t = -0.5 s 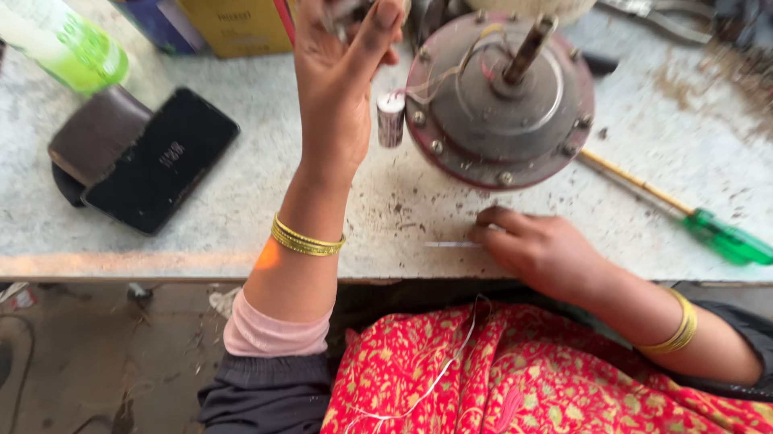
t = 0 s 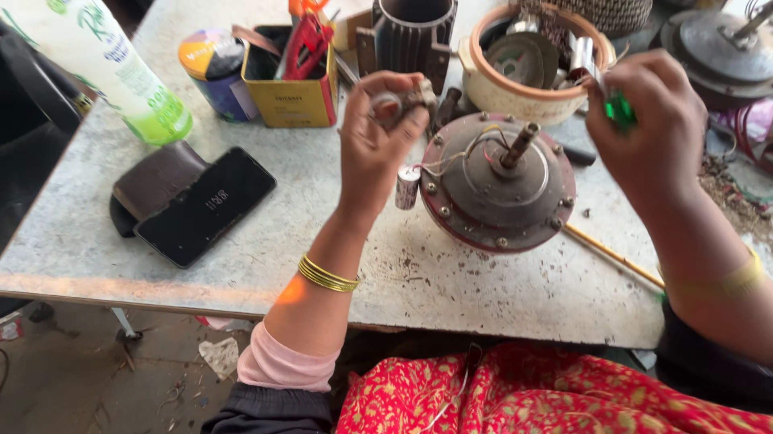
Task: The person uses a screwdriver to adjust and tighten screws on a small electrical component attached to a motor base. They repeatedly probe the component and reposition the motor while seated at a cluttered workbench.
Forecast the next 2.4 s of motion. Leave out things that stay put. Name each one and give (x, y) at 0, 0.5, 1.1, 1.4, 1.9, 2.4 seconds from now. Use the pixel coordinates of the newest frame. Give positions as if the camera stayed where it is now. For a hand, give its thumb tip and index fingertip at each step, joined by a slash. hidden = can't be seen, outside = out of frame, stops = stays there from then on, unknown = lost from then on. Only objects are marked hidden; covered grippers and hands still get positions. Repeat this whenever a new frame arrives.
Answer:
small green-handled screwdriver: (616, 105) (601, 67) (653, 116) (652, 202) (636, 209) (636, 209)
small metal component: (408, 101) (427, 124) (377, 133) (370, 124) stops
left hand: (420, 112)/(407, 85) (438, 132)/(440, 106) (426, 150)/(429, 115) outside/(459, 422) outside outside
right hand: (594, 95)/(607, 94) (579, 81)/(589, 58) (636, 128)/(639, 92) (646, 208)/(635, 189) (672, 221)/(676, 197) (725, 274)/(726, 268)

